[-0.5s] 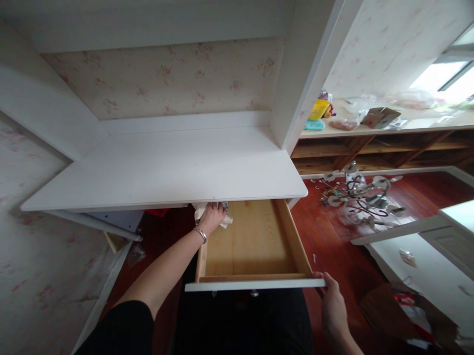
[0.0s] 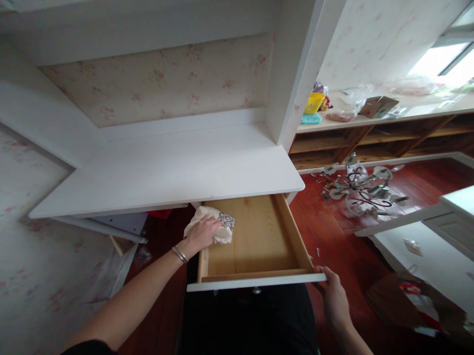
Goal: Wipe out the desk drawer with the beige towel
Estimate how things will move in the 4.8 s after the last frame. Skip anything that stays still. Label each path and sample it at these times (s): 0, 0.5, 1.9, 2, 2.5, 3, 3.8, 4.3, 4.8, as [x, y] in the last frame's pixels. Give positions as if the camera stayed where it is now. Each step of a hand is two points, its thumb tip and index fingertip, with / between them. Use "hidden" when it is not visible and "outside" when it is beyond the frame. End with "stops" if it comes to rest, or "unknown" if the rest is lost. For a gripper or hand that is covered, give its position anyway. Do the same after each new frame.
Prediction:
beige towel with dark pattern: [213, 225] [222, 267] [236, 240] [220, 249] [211, 262] [211, 264] [215, 213] [236, 207] [281, 208]
wooden desk drawer with white front: [253, 244] [253, 244] [258, 241] [256, 235] [247, 212] [240, 205] [244, 202] stops
left hand: [212, 232]/[221, 230] [212, 279]/[222, 272] [231, 254]/[235, 238] [212, 263]/[217, 251] [207, 278]/[205, 265] [207, 279]/[207, 270] [218, 218]/[211, 208] [242, 207]/[240, 201] [284, 214]/[288, 208]
right hand: [326, 268]/[317, 271] [325, 269]/[317, 271] [298, 280]/[292, 281] [293, 269]/[287, 270] [275, 218]/[272, 221] [269, 198]/[268, 201] unknown

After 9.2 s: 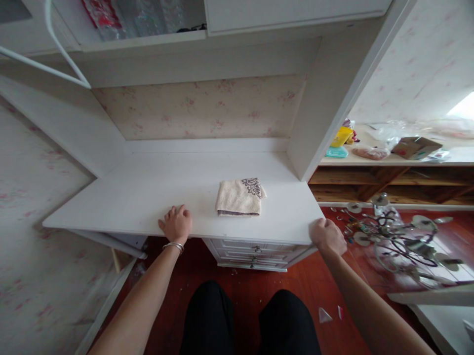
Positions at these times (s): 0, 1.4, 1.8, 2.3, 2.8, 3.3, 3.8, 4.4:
wooden desk drawer with white front: [257, 247] [257, 247] [257, 247] [257, 247] [257, 247] [257, 247] [256, 247] [266, 266]
right hand: [323, 219]/[321, 223] [323, 220]/[322, 223] [323, 220]/[321, 223] [322, 221]/[324, 221] [275, 263]/[274, 261] [257, 250]/[258, 249] [259, 249]/[258, 252] [264, 290]/[261, 301]

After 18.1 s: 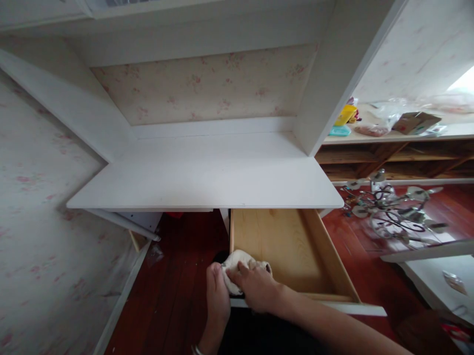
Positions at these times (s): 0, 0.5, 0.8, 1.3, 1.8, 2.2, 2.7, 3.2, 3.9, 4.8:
beige towel with dark pattern: [241, 269] [252, 255] [245, 246] [238, 252] [243, 224] [248, 224] [296, 229] [308, 225] [321, 256] [250, 281]
left hand: [216, 266]/[221, 266] [223, 265]/[220, 258] [222, 265]/[222, 260] [220, 264]/[220, 258] [232, 268]/[228, 261] [233, 273]/[226, 262] [233, 271]/[229, 263] [232, 273]/[227, 264] [229, 272]/[226, 265] [219, 267]/[225, 268]
right hand: [248, 292]/[230, 272] [250, 253]/[239, 242] [247, 257]/[234, 238] [240, 268]/[227, 246] [239, 220]/[232, 208] [249, 217]/[241, 210] [302, 245]/[290, 241] [302, 224]/[292, 219] [326, 261]/[310, 253] [254, 297]/[236, 288]

